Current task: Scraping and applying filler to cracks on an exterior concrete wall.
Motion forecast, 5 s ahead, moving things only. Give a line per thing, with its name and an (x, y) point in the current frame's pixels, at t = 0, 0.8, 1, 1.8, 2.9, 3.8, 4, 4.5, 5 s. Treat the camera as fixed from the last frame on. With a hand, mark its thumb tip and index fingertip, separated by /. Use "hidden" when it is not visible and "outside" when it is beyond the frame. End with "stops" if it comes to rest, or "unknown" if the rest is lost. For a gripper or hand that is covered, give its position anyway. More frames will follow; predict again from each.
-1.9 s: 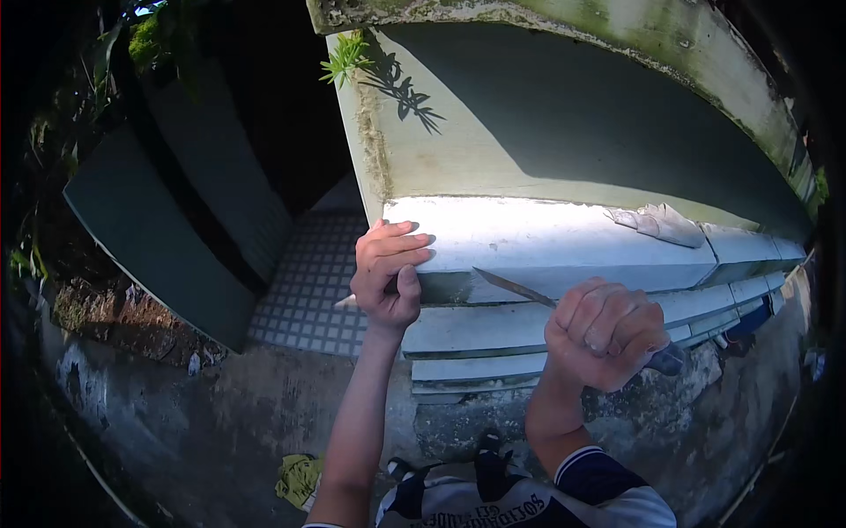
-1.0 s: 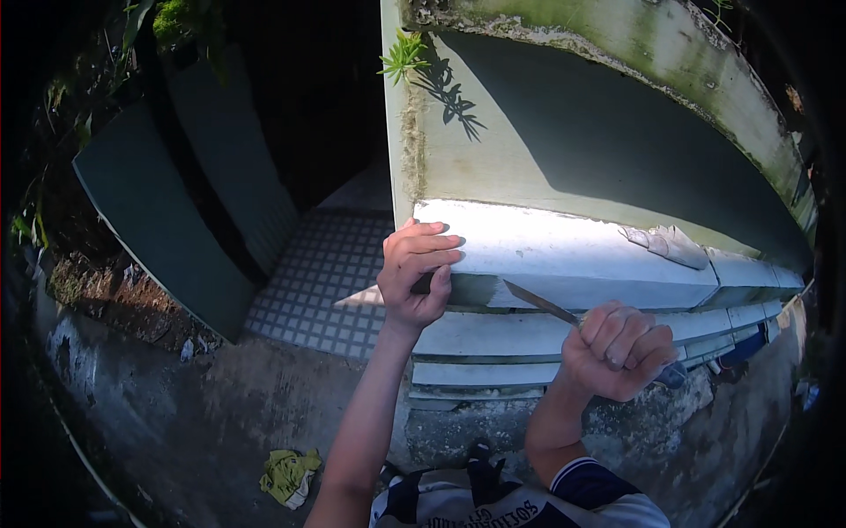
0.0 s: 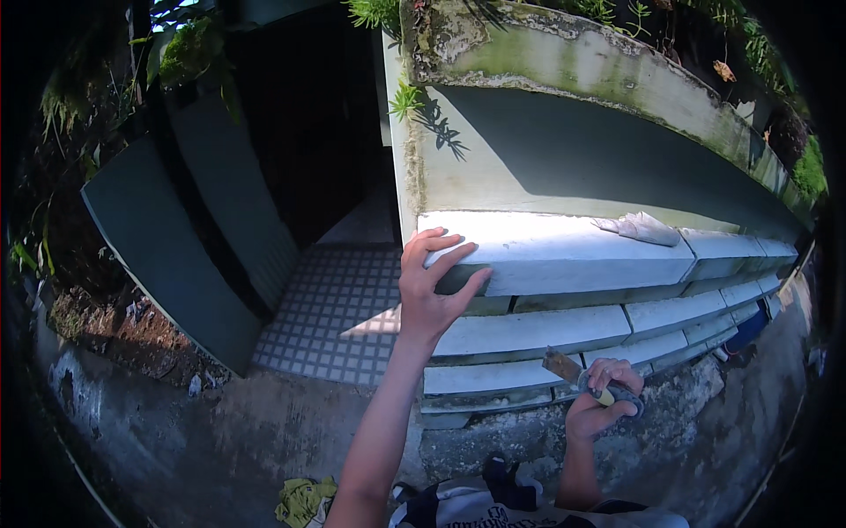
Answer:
putty knife with gray and yellow handle: (590, 384) (544, 345) (539, 343) (538, 334) (554, 337) (552, 314) (552, 323) stops
left hand: (483, 274)/(471, 251) (473, 298)/(466, 251) (470, 298)/(465, 251) (475, 293)/(464, 255) (444, 261)/(452, 256) stops
right hand: (635, 414)/(615, 375) (569, 367)/(563, 357) (556, 371)/(563, 356) (546, 362)/(556, 333) (591, 365)/(582, 380) (598, 322)/(585, 343) (596, 331)/(583, 354) (591, 339)/(576, 359) (606, 334)/(589, 356)

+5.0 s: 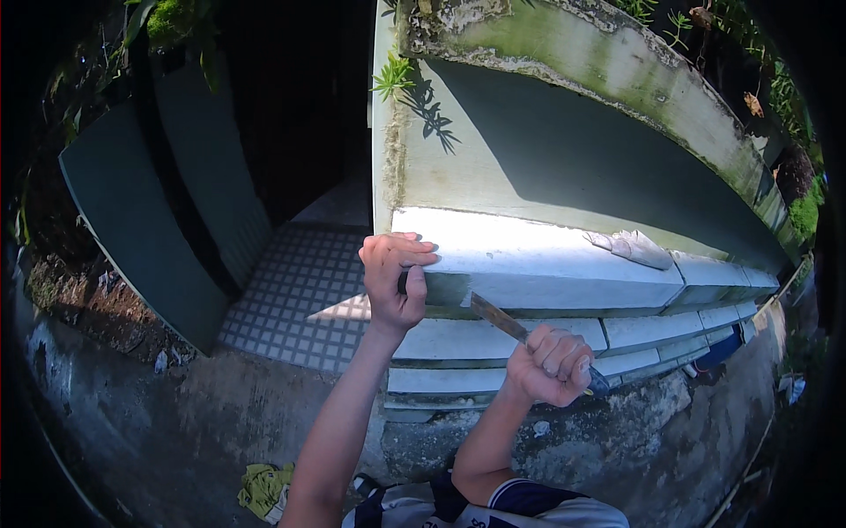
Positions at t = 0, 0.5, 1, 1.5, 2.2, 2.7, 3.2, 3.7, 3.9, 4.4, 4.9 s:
putty knife with gray and yellow handle: (535, 342) (532, 338) (540, 322) (540, 321) (539, 324) (518, 314) (539, 332) (545, 314) (553, 318) (555, 295) (545, 285)
left hand: (418, 268)/(428, 261) (418, 267)/(428, 259) (418, 264)/(428, 258) (417, 266)/(426, 258) (417, 266)/(426, 259) (416, 269)/(426, 259) (403, 281)/(425, 260) (377, 287)/(420, 262) (373, 294)/(420, 265) (376, 292)/(422, 264) (380, 289)/(422, 265)
right hand: (591, 362)/(569, 380) (580, 351)/(559, 370) (597, 333)/(571, 354) (598, 341)/(570, 359) (597, 344)/(573, 364) (580, 332)/(555, 352) (603, 360)/(574, 376) (612, 328)/(584, 350) (623, 331)/(594, 353) (625, 301)/(597, 329) (616, 294)/(591, 329)

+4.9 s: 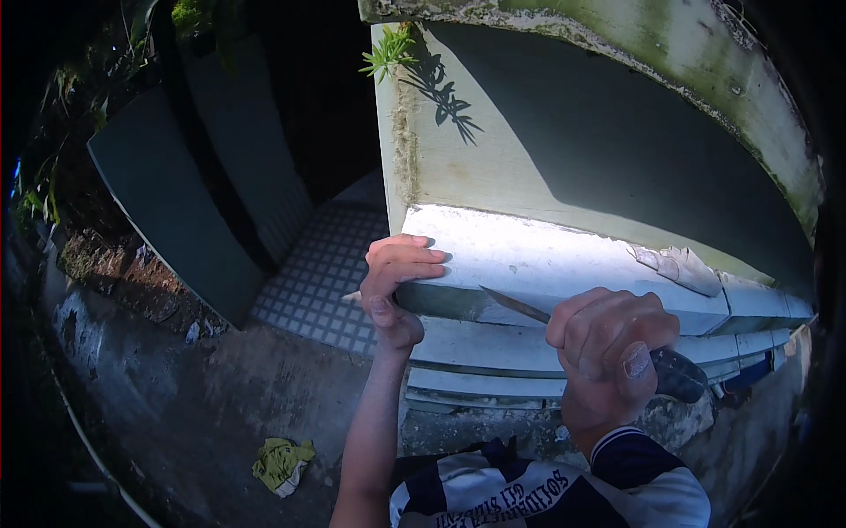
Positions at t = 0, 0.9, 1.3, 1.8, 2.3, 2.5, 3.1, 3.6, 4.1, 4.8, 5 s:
putty knife with gray and yellow handle: (566, 327) (567, 324) (565, 318) (540, 310) (576, 312) (552, 315) (574, 322) (557, 332) (566, 330) (559, 337) (579, 331)
left hand: (379, 301)/(437, 272) (387, 296)/(439, 271) (388, 298)/(436, 270) (391, 297)/(437, 269) (390, 293)/(443, 270) (381, 294)/(432, 270) (393, 296)/(435, 270) (392, 293)/(437, 270) stops
right hand: (650, 362)/(614, 384) (640, 351)/(607, 377) (619, 338)/(594, 360) (567, 331)/(584, 363) (642, 354)/(622, 365) (602, 340)/(595, 368) (585, 349)/(602, 380) (542, 353)/(569, 381) (581, 389)/(605, 401) (557, 357)/(588, 381) (550, 338)/(575, 365)

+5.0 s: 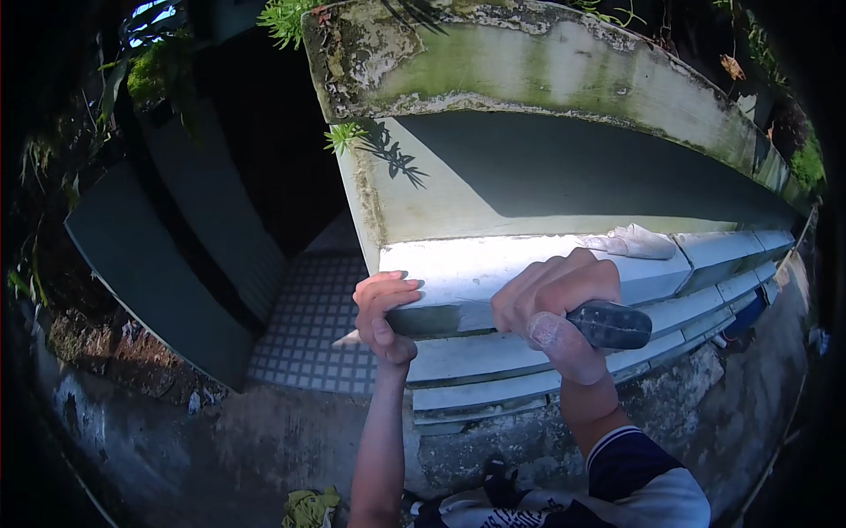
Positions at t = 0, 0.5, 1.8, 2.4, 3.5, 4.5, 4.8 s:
putty knife with gray and yellow handle: (529, 314) (558, 396) (538, 405) (509, 379) (492, 365) (502, 358) (497, 359)
left hand: (382, 318)/(414, 294) (439, 333)/(436, 300) (389, 366)/(356, 337) (413, 313)/(424, 294) (401, 317)/(419, 295) (390, 321)/(421, 300) (370, 334)/(420, 305)
right hand: (505, 324)/(535, 341) (558, 390)/(565, 409) (558, 393)/(556, 391) (509, 399)/(532, 392) (485, 374)/(497, 366) (489, 358)/(503, 359) (483, 360)/(498, 363)

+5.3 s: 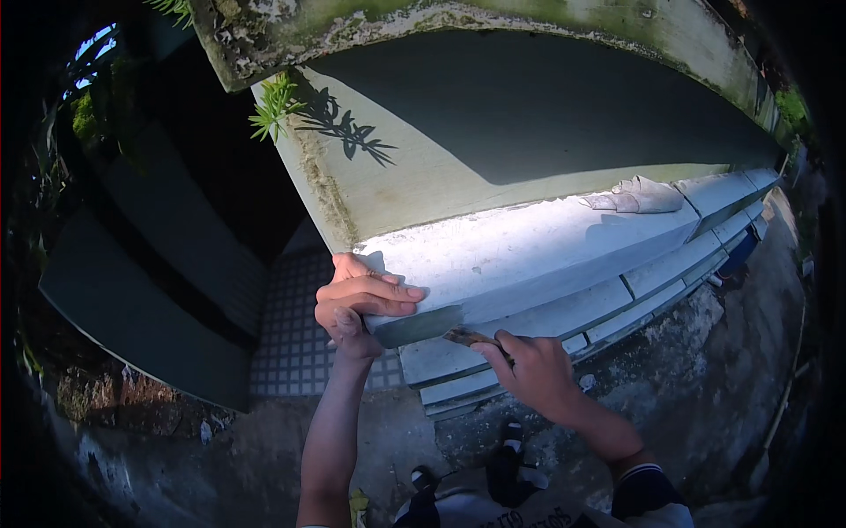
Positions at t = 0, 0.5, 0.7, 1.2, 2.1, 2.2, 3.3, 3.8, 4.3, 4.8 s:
putty knife with gray and yellow handle: (497, 347) (517, 346) (517, 348) (454, 361) (490, 391) (487, 390) (560, 327) (560, 323) (546, 325) (556, 313)
left hand: (342, 325)/(409, 308) (390, 286)/(414, 289) (374, 286)/(406, 288) (393, 274)/(417, 289) (479, 440)/(483, 447) (474, 443)/(474, 455) (459, 239)/(454, 227) (460, 241)/(459, 237) (464, 247)/(457, 236) (464, 248)/(455, 241)
right hand: (474, 350)/(494, 351) (495, 351)/(519, 356) (497, 349)/(520, 353) (436, 365)/(462, 365) (491, 390)/(509, 362) (493, 398)/(498, 375) (558, 273)/(618, 259) (575, 271)/(621, 279) (554, 271)/(609, 292) (578, 262)/(628, 282)

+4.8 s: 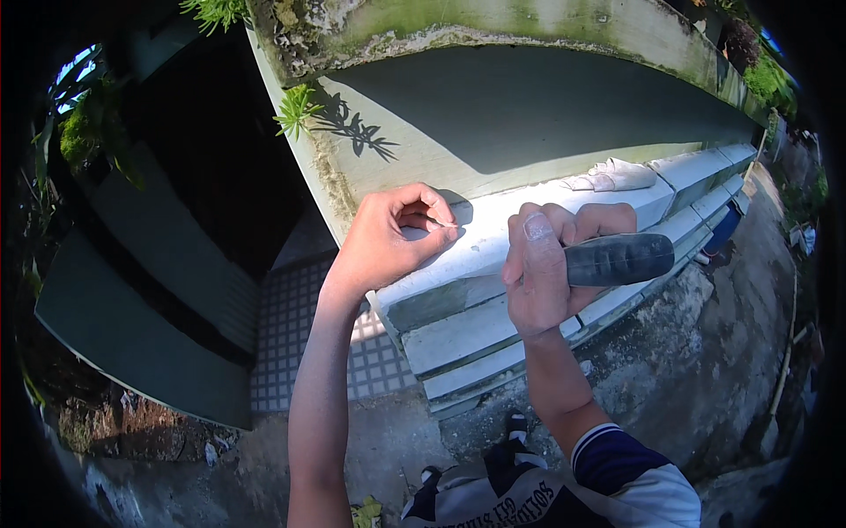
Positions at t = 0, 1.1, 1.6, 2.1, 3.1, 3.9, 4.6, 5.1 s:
putty knife with gray and yellow handle: (545, 269) (557, 275) (547, 277) (548, 281) (551, 275) (554, 274) (549, 272) (540, 288)
left hand: (454, 235)/(445, 230) (379, 259)/(398, 246) (377, 277)/(408, 265) (378, 279)/(407, 267) (378, 276)/(406, 269) (376, 286)/(405, 274) (366, 310)/(401, 277) (361, 291)/(403, 277)
right hand: (556, 224)/(601, 236) (603, 215)/(674, 209) (591, 226)/(671, 233) (613, 229)/(680, 245) (654, 296)/(607, 287) (639, 277)/(604, 276) (636, 284)/(597, 279) (603, 307)/(581, 297)

